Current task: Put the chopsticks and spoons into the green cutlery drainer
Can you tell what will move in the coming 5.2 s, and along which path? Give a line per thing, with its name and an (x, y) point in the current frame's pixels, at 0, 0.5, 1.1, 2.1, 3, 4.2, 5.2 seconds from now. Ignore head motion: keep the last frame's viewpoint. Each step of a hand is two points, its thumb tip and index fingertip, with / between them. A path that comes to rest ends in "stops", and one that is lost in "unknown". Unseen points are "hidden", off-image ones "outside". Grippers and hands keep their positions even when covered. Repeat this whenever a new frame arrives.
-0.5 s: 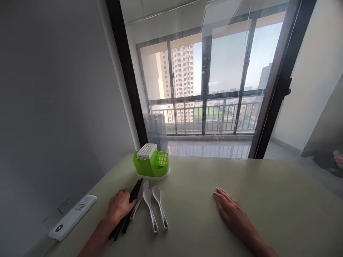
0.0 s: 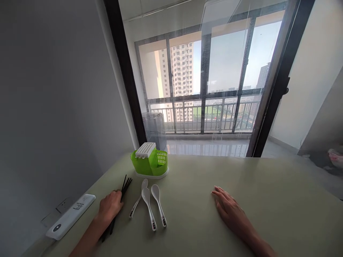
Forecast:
bunch of white spoons: (149, 202) (149, 202) (149, 202) (145, 195) (152, 194) (223, 205) (228, 230)
pair of black chopsticks: (119, 203) (145, 203) (180, 203) (189, 223) stops
pair of black chopsticks: (117, 203) (144, 203) (180, 203) (194, 224) stops
pair of black chopsticks: (116, 203) (142, 202) (179, 201) (186, 223) stops
right hand: (218, 202)/(212, 195) (218, 201)/(211, 193) (217, 201)/(211, 193) (218, 202)/(212, 193) (218, 202)/(212, 194) (225, 190)/(222, 189) (216, 199)/(215, 199)

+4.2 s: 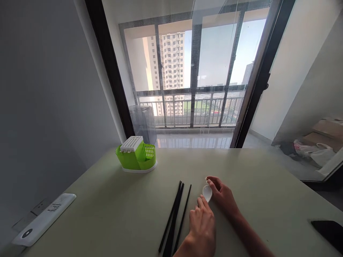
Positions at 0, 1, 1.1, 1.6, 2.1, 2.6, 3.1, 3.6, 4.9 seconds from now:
green cutlery drainer: (137, 156) (137, 156) (137, 156) (145, 157) (182, 159) (194, 162) stops
bunch of white spoons: (207, 194) (210, 217) (211, 217) (217, 214) (214, 211) stops
left hand: (203, 213)/(203, 196) (164, 160)/(162, 154) (152, 152)/(147, 145) (145, 148)/(144, 145) (188, 153)/(188, 147) (192, 165)/(194, 153) (146, 176)/(146, 182) (154, 185)/(153, 189) (153, 188)/(149, 195)
right hand: (209, 180)/(207, 180) (201, 189)/(200, 190) (201, 189)/(200, 189) (205, 184)/(204, 183) (217, 179)/(217, 178) (220, 178)/(219, 177) (219, 180)/(219, 179) stops

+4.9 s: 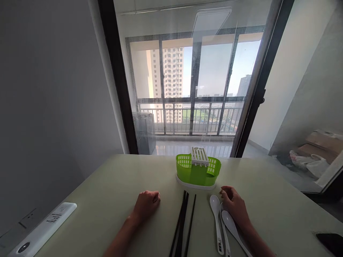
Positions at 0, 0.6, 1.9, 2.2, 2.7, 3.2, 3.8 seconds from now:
pair of black chopsticks: (183, 223) (183, 223) (183, 221) (182, 218) (196, 215) (198, 219) (196, 220)
right hand: (222, 190)/(222, 190) (223, 191)/(222, 190) (183, 215)/(187, 225) (184, 211)/(188, 221) (188, 197)/(195, 212) (200, 216)/(197, 221) (197, 212)/(195, 217)

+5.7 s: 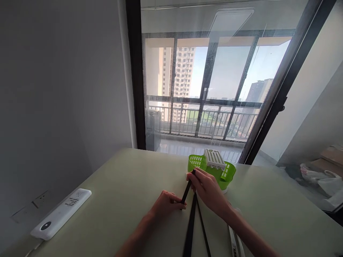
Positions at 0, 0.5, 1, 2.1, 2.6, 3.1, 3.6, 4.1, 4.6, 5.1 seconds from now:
pair of black chopsticks: (188, 187) (203, 146) (202, 155) stops
pair of black chopsticks: (199, 226) (199, 226) (199, 226) (199, 226) (197, 222) (202, 224) (203, 218) (192, 189) (186, 186) (184, 187)
left hand: (186, 208)/(186, 205) (184, 199)/(184, 196) (185, 202)/(185, 203) (185, 201)/(184, 203) (185, 201)/(184, 203) (185, 202)/(184, 203) (185, 202)/(185, 204) (186, 195)/(187, 203) (188, 199)/(189, 199) (187, 201)/(188, 199)
right hand: (190, 174)/(190, 184) (210, 132)/(208, 140) (202, 142)/(203, 149) (197, 216)/(204, 223) (196, 214)/(195, 210) (200, 215)/(198, 214) (202, 209)/(203, 214) (189, 179)/(192, 183) (187, 182)/(189, 187) (185, 184)/(187, 191)

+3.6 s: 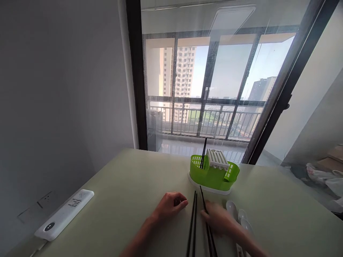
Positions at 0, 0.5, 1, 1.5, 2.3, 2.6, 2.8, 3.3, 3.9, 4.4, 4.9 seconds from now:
pair of black chopsticks: (207, 220) (194, 191) (190, 187) (188, 188) (192, 188) (193, 188) (199, 180) (200, 163) (200, 154) (204, 154) (204, 154)
left hand: (188, 203)/(187, 205) (188, 195)/(190, 203) (190, 199)/(192, 199) (190, 201)/(191, 200) (193, 213)/(191, 202) (190, 209)/(188, 196) (183, 198)/(183, 191) (183, 197)/(183, 192) (183, 197)/(183, 193) (183, 197)/(184, 193) (197, 228)/(189, 218)
right hand: (205, 209)/(206, 215) (192, 179)/(195, 184) (189, 183)/(191, 188) (188, 185)/(189, 192) (200, 169)/(199, 177) (212, 162)/(208, 169) (219, 157)/(213, 163) unknown

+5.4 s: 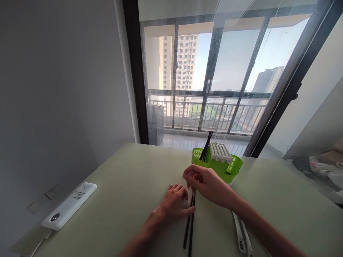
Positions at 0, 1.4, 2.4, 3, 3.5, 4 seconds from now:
pair of black chopsticks: (190, 218) (190, 175) (198, 189) (199, 186) (199, 184) (211, 154)
left hand: (194, 210)/(187, 201) (184, 182)/(186, 183) (197, 209)/(199, 206) (198, 206)/(200, 205) (196, 203)/(199, 201) (196, 203)/(195, 190)
right hand: (184, 177)/(186, 182) (188, 176)/(186, 178) (196, 179)/(197, 188) (202, 171)/(206, 181) (206, 169)/(206, 176) (222, 138)/(221, 144)

